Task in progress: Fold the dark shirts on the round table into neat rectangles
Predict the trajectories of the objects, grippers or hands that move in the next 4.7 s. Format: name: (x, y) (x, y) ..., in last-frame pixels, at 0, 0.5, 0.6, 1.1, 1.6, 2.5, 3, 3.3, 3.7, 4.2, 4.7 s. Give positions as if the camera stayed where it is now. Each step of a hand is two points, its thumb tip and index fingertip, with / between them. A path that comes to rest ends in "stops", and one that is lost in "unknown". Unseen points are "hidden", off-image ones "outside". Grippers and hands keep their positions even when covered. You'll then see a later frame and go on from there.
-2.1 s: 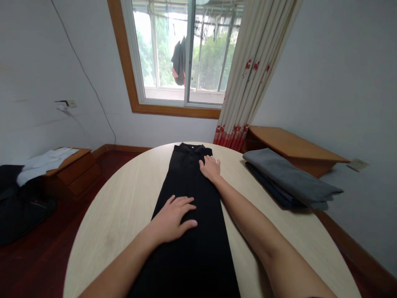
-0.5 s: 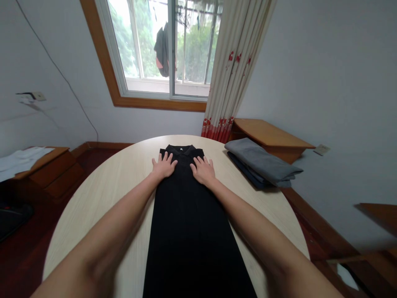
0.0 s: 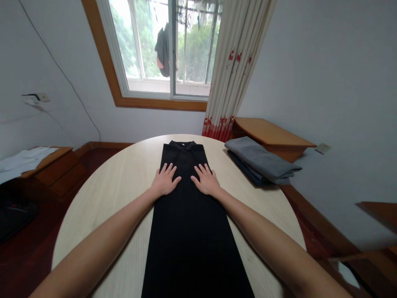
black collared shirt: (188, 207) (188, 206) (189, 207) (190, 208) (187, 196) (191, 218) (192, 213) (191, 217) (191, 214) (195, 217) (194, 219)
left hand: (181, 177)/(176, 167) (181, 191)/(178, 177) (175, 208)/(176, 191) (153, 244)/(175, 239) (156, 176)/(156, 177) (166, 202)/(164, 192) (168, 170)/(168, 166) (175, 181)/(177, 174) (169, 192)/(168, 180) (185, 250)/(192, 223) (153, 281)/(169, 245)
right hand: (191, 176)/(195, 166) (196, 186)/(198, 175) (205, 195)/(204, 183) (223, 230)/(214, 226) (224, 176)/(220, 184) (213, 202)/(210, 196) (214, 175)/(209, 169) (198, 185)/(196, 172) (203, 184)/(203, 174) (207, 225)/(201, 204) (241, 248)/(222, 230)

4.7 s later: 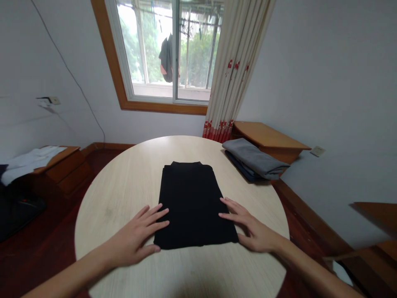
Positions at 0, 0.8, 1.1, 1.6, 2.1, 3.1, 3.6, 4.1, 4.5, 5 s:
black collared shirt: (192, 204) (187, 179) (188, 180) (188, 181) (188, 181) (186, 183) (183, 206) (184, 203) (190, 210) (245, 185)
left hand: (158, 250)/(171, 224) (172, 172)/(165, 163) (171, 188)/(164, 170) (168, 185)/(165, 174) (185, 178)/(183, 169) (166, 177)/(162, 169) (170, 174)/(164, 176) (178, 174)/(175, 167) (187, 181)/(185, 172) (235, 199)/(234, 185)
right hand: (231, 228)/(217, 214) (204, 174)/(208, 164) (207, 176)/(211, 167) (212, 179)/(216, 172) (192, 176)/(196, 167) (200, 184)/(210, 178) (191, 183)/(198, 181) (197, 178)/(196, 173) (210, 189)/(205, 178) (254, 151)/(258, 144)

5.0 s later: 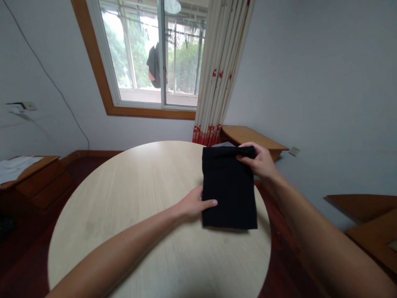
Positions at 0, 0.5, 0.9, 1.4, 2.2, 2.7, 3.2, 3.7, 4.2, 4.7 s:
black collared shirt: (229, 188) (236, 153) (240, 156) (240, 156) (240, 156) (240, 156) hidden hidden hidden hidden
left hand: (220, 202)/(219, 189) (243, 160)/(237, 158) (202, 179)/(202, 179) (166, 189)/(163, 180) (166, 202)/(166, 194) outside outside outside outside outside
right hand: (235, 156)/(238, 149) (230, 146)/(234, 142) (213, 160)/(216, 156) (178, 191)/(182, 181) (176, 198)/(174, 196) (164, 214)/(165, 211) (165, 215)/(167, 212) (165, 216)/(167, 213) stops

